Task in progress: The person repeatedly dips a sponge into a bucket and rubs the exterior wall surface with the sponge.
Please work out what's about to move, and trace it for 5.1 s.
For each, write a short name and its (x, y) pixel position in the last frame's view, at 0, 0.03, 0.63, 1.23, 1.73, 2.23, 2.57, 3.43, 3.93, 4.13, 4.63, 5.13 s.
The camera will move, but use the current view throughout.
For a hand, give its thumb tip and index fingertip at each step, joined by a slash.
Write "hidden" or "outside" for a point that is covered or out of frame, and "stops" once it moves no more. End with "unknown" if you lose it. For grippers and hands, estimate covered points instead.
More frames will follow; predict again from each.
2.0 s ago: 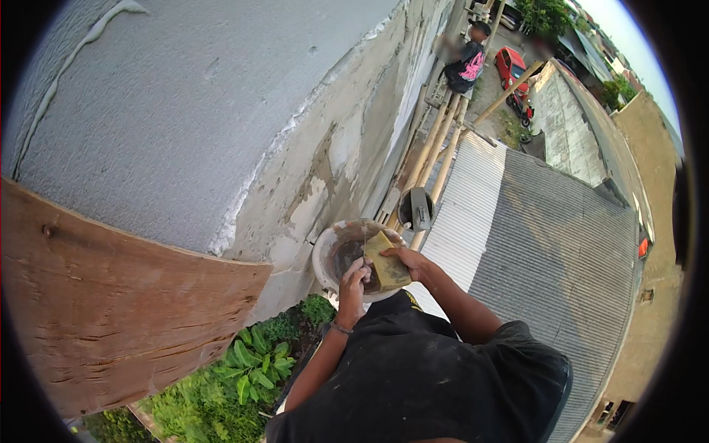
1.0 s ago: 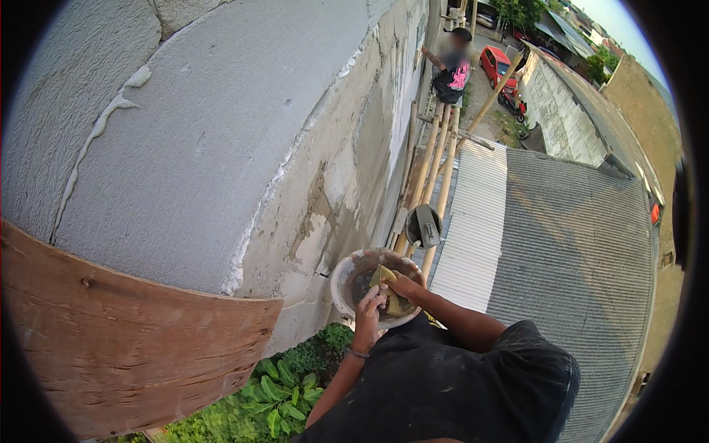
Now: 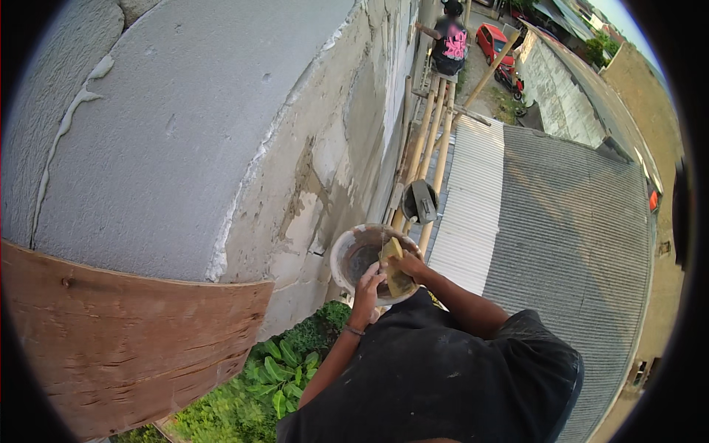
yellow sponge: (394, 267) (394, 268) (395, 269) (401, 265) (396, 268) (397, 269) (392, 269) (389, 286) (386, 296) (385, 300) (384, 309) (381, 305)
white plastic bucket: (376, 264) (376, 266) (384, 268) (388, 265) (385, 258) (390, 252) (390, 252) (392, 269) (385, 280) (380, 285) stops
left hand: (382, 276)/(388, 268) (383, 276)/(388, 268) (389, 276)/(389, 273) (392, 271)/(391, 271) (389, 268)/(384, 274) (373, 263)/(360, 247) (305, 240)/(281, 215) (287, 209)/(249, 191) (314, 193)/(296, 166) (236, 238)/(206, 214) (263, 216)/(244, 193) (275, 203)/(253, 175)
right hand: (388, 259)/(395, 252) (390, 256)/(393, 253) (391, 250)/(390, 247) (391, 257)/(395, 245) (396, 273)/(383, 254) (395, 266)/(392, 261) (386, 261)/(386, 264) (383, 277)/(383, 281) (385, 292)/(385, 294) (380, 296)/(380, 298) (381, 303)/(382, 305) (381, 304)/(394, 292)

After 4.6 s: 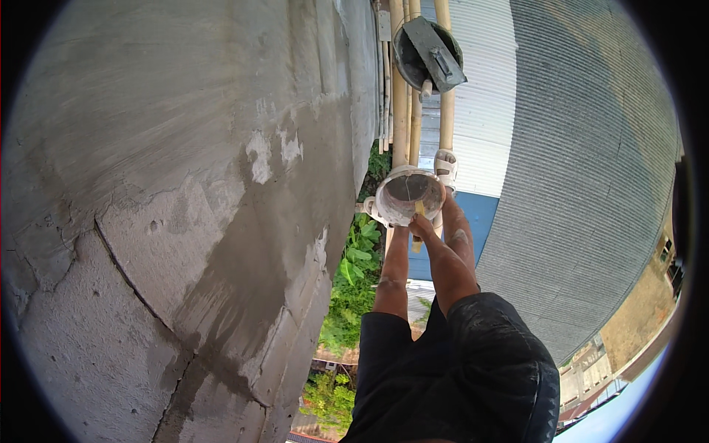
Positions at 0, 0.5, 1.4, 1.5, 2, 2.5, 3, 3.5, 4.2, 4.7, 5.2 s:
yellow sponge: (419, 221) (413, 223) (169, 358) (212, 354) (100, 370) (99, 390) (146, 381) (195, 301) (163, 352) (239, 314) (250, 306)
white plastic bucket: (410, 196) (403, 199) (413, 225) stops
right hand: (413, 216)/(415, 215) (413, 224)/(426, 198) (189, 379)/(157, 353) (229, 375)/(205, 347) (105, 395)/(75, 315) (105, 404)/(75, 351) (158, 390)/(112, 331) (177, 301)/(187, 230) (173, 360)/(147, 308) (245, 317)/(245, 262) (256, 312)/(259, 247)

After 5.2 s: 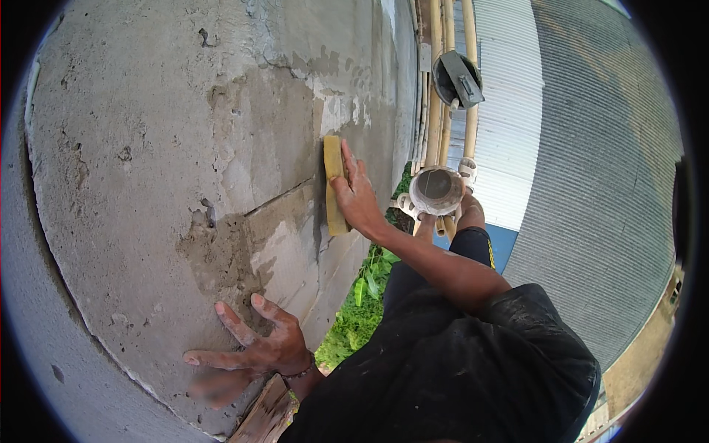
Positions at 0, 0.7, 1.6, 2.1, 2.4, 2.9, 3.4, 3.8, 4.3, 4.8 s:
yellow sponge: (335, 185) (316, 223) (309, 247) (311, 256) (320, 280) (319, 286) stops
left hand: (254, 295)/(214, 300) (253, 297)/(214, 300) (255, 296)/(215, 298) (254, 295)/(214, 298) (254, 295)/(214, 298) (256, 294)/(217, 296) (260, 297)/(221, 294) (259, 296)/(223, 293) stops
right hand: (339, 186)/(351, 147) (316, 227)/(331, 182) (299, 243)/(327, 205) (304, 257)/(331, 217) (313, 276)/(332, 246) (319, 269)/(335, 257) (319, 263)/(327, 271) (318, 262)/(326, 274) (326, 265)/(334, 264) (326, 261)/(337, 248)

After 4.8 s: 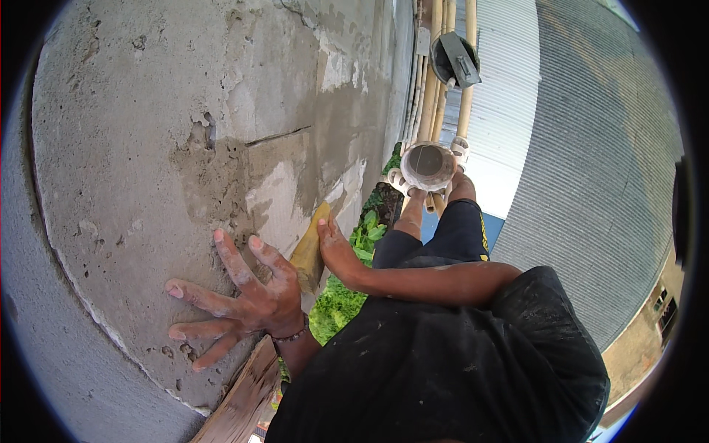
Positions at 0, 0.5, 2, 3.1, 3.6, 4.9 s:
yellow sponge: (309, 248) (306, 251) (310, 240) (331, 226) (338, 234) (264, 71)
left hand: (251, 237)/(218, 229) (256, 238)/(222, 228) (262, 250)/(239, 239) (261, 244)/(238, 236) (258, 240)/(236, 231) (252, 239)/(235, 227)
right hand: (320, 219)/(331, 209) (311, 216)/(328, 206) (317, 212)/(329, 208) (332, 200)/(324, 211) (341, 206)/(337, 215) (278, 49)/outside

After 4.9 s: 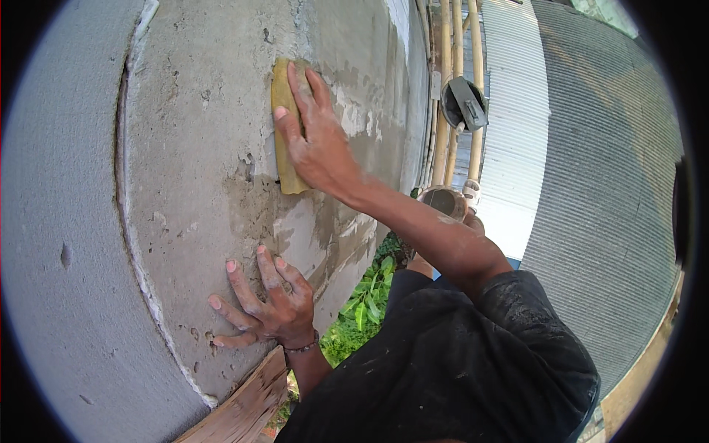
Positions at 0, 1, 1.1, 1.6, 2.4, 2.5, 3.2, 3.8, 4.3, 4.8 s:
yellow sponge: (288, 127) (301, 46) (307, 48) (294, 87) (464, 174) (452, 195) (425, 222) (444, 223) (466, 203) (502, 215)
white plastic bucket: (443, 204) (443, 204) (443, 204) (443, 204) (443, 204) (443, 204) (441, 204) (437, 198) (436, 195) (414, 270)
left hand: (273, 263)/(260, 252) (271, 266)/(257, 252) (271, 266)/(256, 252) (270, 266)/(255, 255) (265, 271)/(246, 260) (264, 283)/(227, 289) (250, 286)/(221, 295) (269, 277)/(239, 274) (286, 256)/(267, 240) (293, 250)/(272, 234)
right hand: (299, 110)/(319, 66) (302, 6)/outside (296, 15)/outside (304, 54)/(296, 24) (469, 158)/(456, 161) (455, 181)/(445, 185) (421, 211)/(420, 217) (443, 210)/(432, 218) (463, 185)/(437, 186) (521, 188)/(458, 171)

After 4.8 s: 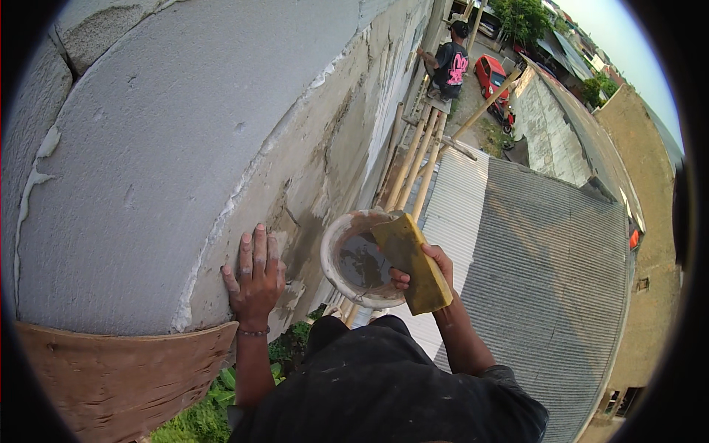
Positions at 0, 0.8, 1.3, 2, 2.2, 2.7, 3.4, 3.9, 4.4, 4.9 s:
yellow sponge: (414, 262) (407, 293) (404, 291) (387, 303) (388, 299) (313, 216) (309, 227) (313, 233) (349, 227) (377, 317)
white plastic bucket: (369, 258) (366, 282) (379, 298) (379, 297) (378, 295) (361, 294) (357, 302) (354, 298) (358, 301) (368, 298)
left hand: (272, 257)/(268, 236) (361, 306)/(317, 285) (349, 310)/(339, 302) (350, 316)/(344, 310) (349, 313)/(344, 309) (337, 316)/(333, 311) (332, 323)/(330, 318) (328, 318)/(325, 313) (334, 322)/(331, 317) (342, 321)/(338, 317)
right hand: (427, 245)/(392, 237) (417, 279)/(385, 277) (396, 281)/(386, 270) (374, 292)/(377, 286) (380, 285)/(373, 291) (311, 192)/(320, 179) (306, 208)/(318, 195) (311, 207)/(305, 204) (343, 207)/(338, 213) (362, 311)/(368, 306)

